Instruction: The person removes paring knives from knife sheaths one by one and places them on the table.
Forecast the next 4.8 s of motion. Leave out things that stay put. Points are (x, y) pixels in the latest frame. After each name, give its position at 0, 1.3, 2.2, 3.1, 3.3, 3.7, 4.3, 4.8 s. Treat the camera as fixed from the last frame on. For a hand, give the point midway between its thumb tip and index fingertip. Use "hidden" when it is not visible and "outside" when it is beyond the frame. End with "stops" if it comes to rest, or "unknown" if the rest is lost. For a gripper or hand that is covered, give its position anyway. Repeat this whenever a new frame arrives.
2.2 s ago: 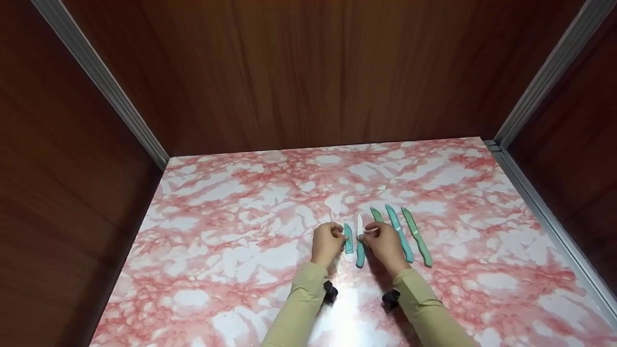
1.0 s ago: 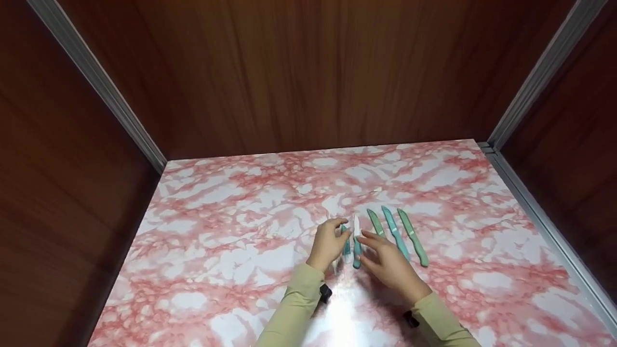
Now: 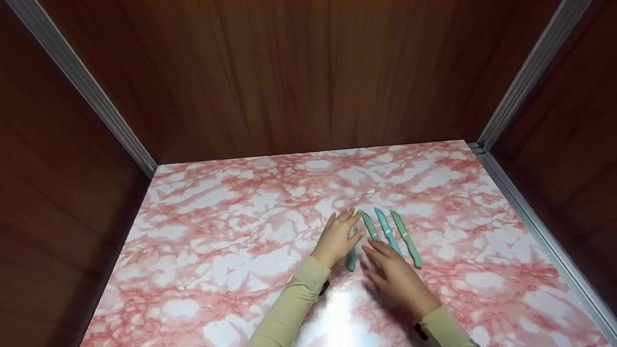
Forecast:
green knife sheath: (368, 223) (368, 223) (368, 223) (368, 223) (368, 223) (364, 216) (366, 226) (368, 236)
left hand: (366, 219) (380, 227) (378, 232) (378, 231) (381, 228) (383, 227) (378, 224) (375, 227)
right hand: (368, 255) (372, 257) (375, 252) (378, 247) (379, 243) (380, 239) (383, 240) (382, 245)

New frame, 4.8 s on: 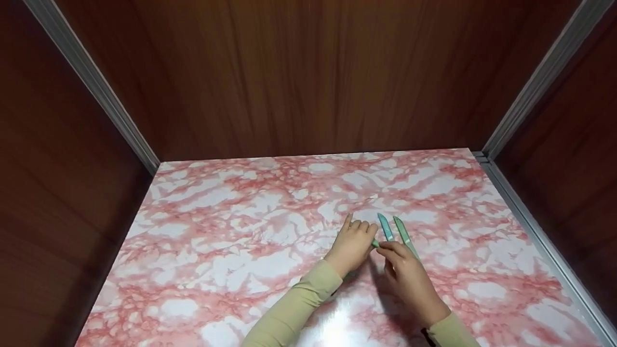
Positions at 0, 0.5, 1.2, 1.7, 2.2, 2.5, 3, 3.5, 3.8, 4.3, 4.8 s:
green-handled paring knife with white blade: (377, 246) (377, 251) (380, 258) (382, 264) (382, 266) (381, 268) (379, 273) stops
green knife sheath: (372, 242) (370, 248) (370, 255) (370, 263) (369, 266) (369, 268) (370, 274) (369, 278) stops
left hand: (378, 233) (374, 242) (376, 252) (378, 261) (375, 267) (374, 268) (377, 272) stops
right hand: (385, 251) (386, 258) (390, 265) (394, 272) (394, 274) (394, 270) (389, 271) stops

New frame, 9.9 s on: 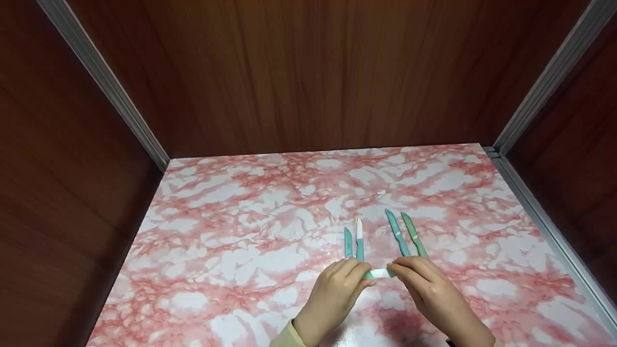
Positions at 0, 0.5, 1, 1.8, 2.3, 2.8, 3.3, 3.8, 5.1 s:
green-handled paring knife with white blade: (390, 273) (392, 273) (392, 271) (392, 269) (393, 270) (396, 269) (397, 268) (401, 266) (405, 264)
green knife sheath: (367, 276) (367, 275) (365, 274) (364, 273) (364, 273) (361, 272) (360, 272) (358, 270) (347, 259)
left hand: (378, 272) (377, 271) (375, 272) (375, 270) (374, 270) (372, 269) (372, 269) (368, 267) (355, 256)
right hand: (396, 270) (398, 270) (399, 269) (399, 267) (400, 268) (403, 266) (402, 266) (407, 263) (410, 262)

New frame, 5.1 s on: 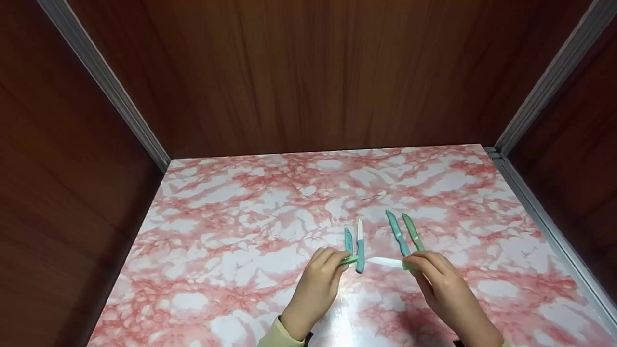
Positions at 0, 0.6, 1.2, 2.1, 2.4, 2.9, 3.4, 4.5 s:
green-handled paring knife with white blade: (406, 265) (407, 264) (405, 264) (390, 266) (383, 267) (368, 264) (353, 261) (337, 259)
green knife sheath: (347, 260) (343, 268) (344, 270) (346, 268) (342, 264) (331, 263) (325, 262) (323, 251)
left hand: (355, 258) (354, 266) (358, 269) (353, 259) (348, 252) (335, 252) (328, 252) (326, 242)
right hand: (411, 263) (408, 260) (404, 261) (389, 261) (382, 260) (369, 255) (355, 252) (340, 243)

